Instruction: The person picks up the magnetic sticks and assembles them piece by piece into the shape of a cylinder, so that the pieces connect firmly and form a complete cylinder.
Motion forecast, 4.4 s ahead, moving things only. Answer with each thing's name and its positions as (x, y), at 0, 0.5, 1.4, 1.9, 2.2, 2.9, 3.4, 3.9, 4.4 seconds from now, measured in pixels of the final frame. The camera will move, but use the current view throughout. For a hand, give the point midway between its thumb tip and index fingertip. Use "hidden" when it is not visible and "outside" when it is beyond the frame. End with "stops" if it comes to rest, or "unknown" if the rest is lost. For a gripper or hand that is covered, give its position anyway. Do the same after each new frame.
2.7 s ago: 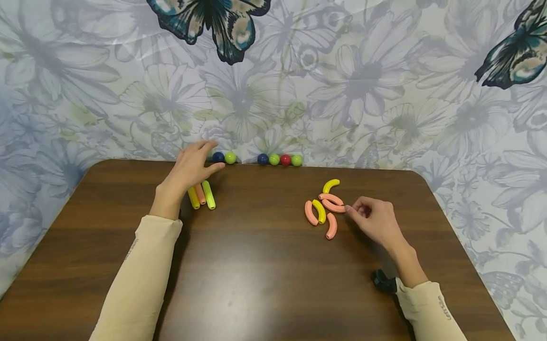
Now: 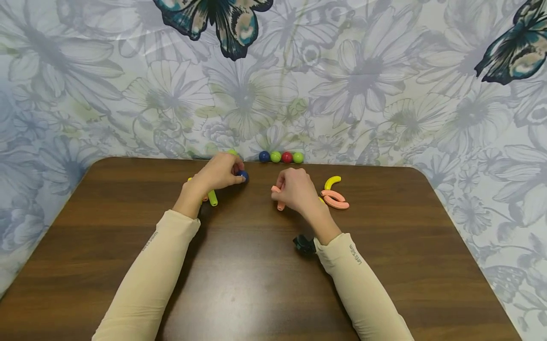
blue magnetic ball: (244, 176) (261, 185) (256, 184) (237, 202) stops
pink curved magnetic stick: (279, 198) (272, 196) (265, 191) (254, 191) stops
green magnetic ball: (298, 157) (298, 157) (298, 157) (298, 157) (298, 157) (297, 158) (299, 159) (295, 168) (281, 182)
left hand: (236, 175) (255, 185) (253, 188) (240, 196) stops
right hand: (270, 191) (264, 194) (254, 190) (254, 190) (260, 187) (289, 155) (291, 158) (287, 167) (273, 181)

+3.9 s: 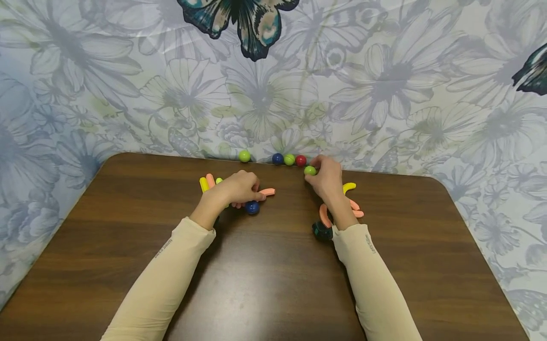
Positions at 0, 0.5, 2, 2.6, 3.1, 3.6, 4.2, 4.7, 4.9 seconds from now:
green magnetic ball: (309, 171) (294, 186) (279, 191) (280, 191) (276, 188) stops
right hand: (301, 171) (287, 185) (271, 192) (271, 190) (272, 189) (307, 191) (327, 212) stops

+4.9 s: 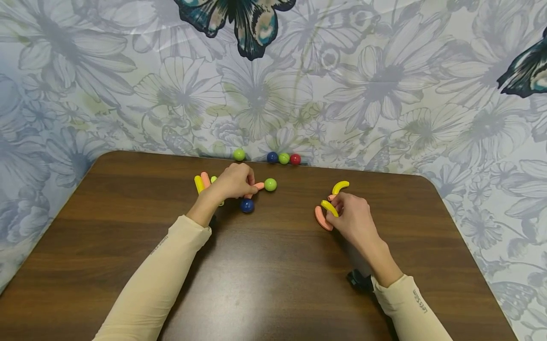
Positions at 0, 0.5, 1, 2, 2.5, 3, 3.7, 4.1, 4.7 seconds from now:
blue magnetic ball: (247, 206) (247, 206) (247, 206) (253, 208) (256, 211) stops
yellow curved magnetic stick: (330, 208) (312, 197) (288, 189) stops
pink curved magnetic stick: (321, 219) hidden hidden hidden hidden (318, 218) (288, 224) (274, 219) (270, 222)
right hand: (324, 210) (305, 200) (282, 191) (289, 193) (311, 208) (308, 219) (277, 226) (264, 221) (269, 215)

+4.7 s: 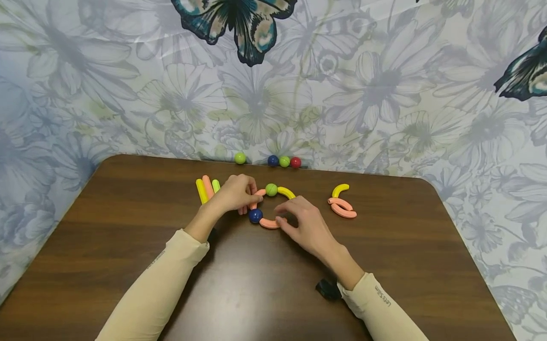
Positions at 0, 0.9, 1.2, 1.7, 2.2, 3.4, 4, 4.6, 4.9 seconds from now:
yellow curved magnetic stick: (288, 193) (288, 193) (288, 193) (288, 193) (288, 193) (288, 193) (288, 193) (280, 200) (280, 202)
red magnetic ball: (295, 163) (295, 163) (296, 162) (296, 162) (304, 179) (294, 210) (289, 213) (285, 218) (284, 220)
right hand: (269, 217) (293, 163) (291, 161) (289, 162) (297, 180) (287, 211) (282, 215) (276, 220) (275, 221)

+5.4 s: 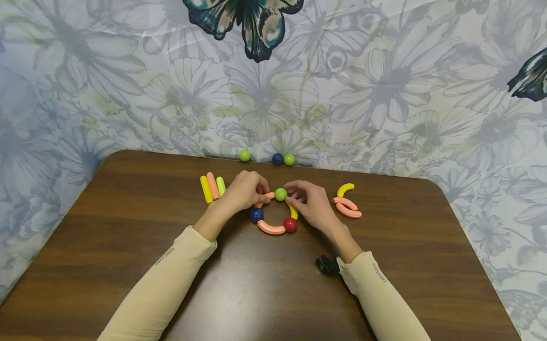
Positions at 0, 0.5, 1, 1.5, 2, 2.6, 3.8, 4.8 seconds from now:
blue magnetic ball: (256, 216) (257, 212) (256, 210) (260, 194) (262, 189) stops
pink curved magnetic stick: (267, 197) (268, 196) (270, 197) (276, 189) (279, 187) (282, 184) (280, 185) (278, 186)
green magnetic ball: (280, 194) (282, 193) (285, 197) (293, 194) (293, 196) (296, 194) (295, 192) (292, 196)
pink curved magnetic stick: (271, 229) (271, 228) (264, 227) (261, 214) (258, 206) (260, 203) (260, 205) (255, 205)
red magnetic ball: (291, 224) (291, 225) (284, 228) (278, 221) (271, 217) (274, 215) (276, 216) (268, 217)
yellow straight magnetic stick: (206, 189) (206, 189) (206, 189) (206, 189) (206, 189) (203, 190) (235, 165) (259, 174)
left hand: (263, 198) (265, 197) (268, 195) (233, 174) (194, 183) (194, 181) (233, 163) (257, 179)

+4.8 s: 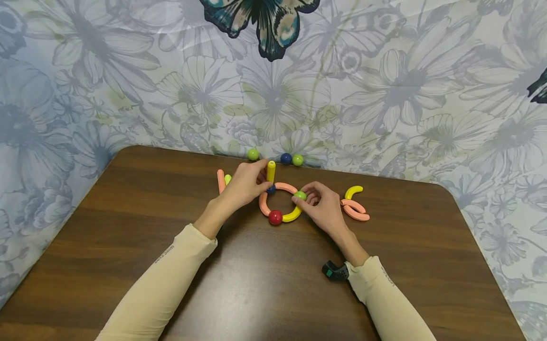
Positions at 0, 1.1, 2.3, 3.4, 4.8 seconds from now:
blue magnetic ball: (271, 189) (273, 190) (298, 189) (307, 192) (310, 192)
pink curved magnetic stick: (286, 187) (287, 192) (307, 208) stops
green magnetic ball: (300, 197) (298, 209) (299, 217) (298, 219) (290, 213)
yellow curved magnetic stick: (293, 215) (285, 223) (280, 216) (280, 212) (276, 203)
pink curved magnetic stick: (263, 205) (260, 201) (282, 188) (292, 187) (296, 183)
red magnetic ball: (275, 217) (265, 219) (271, 200) (276, 195) (279, 186)
yellow straight magnetic stick: (271, 173) (275, 174) (305, 173) (315, 177) (318, 177)
pink straight magnetic stick: (221, 182) (225, 185) (217, 184) (288, 172) (287, 169)
left hand: (266, 178) (220, 167) (211, 185) (274, 176) (252, 173)
right hand: (291, 195) (271, 188) (294, 187) (302, 191) (302, 190)

